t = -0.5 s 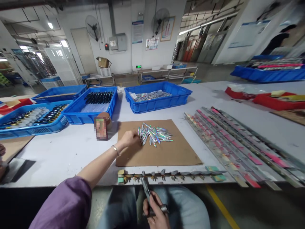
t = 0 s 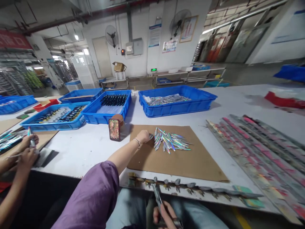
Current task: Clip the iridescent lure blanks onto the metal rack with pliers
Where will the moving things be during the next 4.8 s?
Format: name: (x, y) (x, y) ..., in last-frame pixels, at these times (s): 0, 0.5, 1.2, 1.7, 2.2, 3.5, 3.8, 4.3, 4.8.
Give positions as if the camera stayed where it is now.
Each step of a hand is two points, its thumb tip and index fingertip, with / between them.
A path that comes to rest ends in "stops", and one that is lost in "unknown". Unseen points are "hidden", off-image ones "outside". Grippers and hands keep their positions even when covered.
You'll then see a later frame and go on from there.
metal pliers: (159, 205) (159, 210) (150, 195) (155, 202) (149, 197) (154, 196) (150, 192) (151, 198) (150, 197)
iridescent lure blank: hidden (138, 140) (142, 167) (146, 174) stops
left hand: (151, 139)/(148, 137) (140, 141)/(138, 144) (146, 175)/(146, 176) (150, 178)/(148, 179) (149, 179)/(148, 179) (149, 179)/(149, 179) (147, 179)/(148, 179) stops

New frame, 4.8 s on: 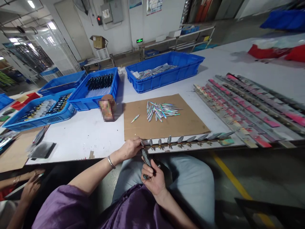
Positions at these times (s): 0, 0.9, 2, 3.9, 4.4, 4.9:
metal pliers: (147, 160) (151, 163) (139, 160) (140, 160) (140, 157) (142, 159)
iridescent lure blank: (135, 118) (137, 116) (129, 139) (134, 144) stops
left hand: (143, 145)/(144, 146) (135, 120)/(134, 119) (133, 143)/(133, 145) (135, 146)/(136, 149) stops
right hand: (152, 161)/(144, 158) (154, 163)/(152, 166) (142, 161)/(142, 162) (139, 162)/(139, 159) (139, 165)/(140, 160) (144, 161)/(143, 160)

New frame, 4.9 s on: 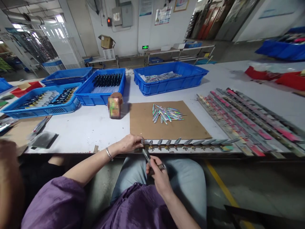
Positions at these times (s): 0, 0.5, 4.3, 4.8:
right hand: (150, 158)/(147, 159) (146, 163)/(145, 156) unknown

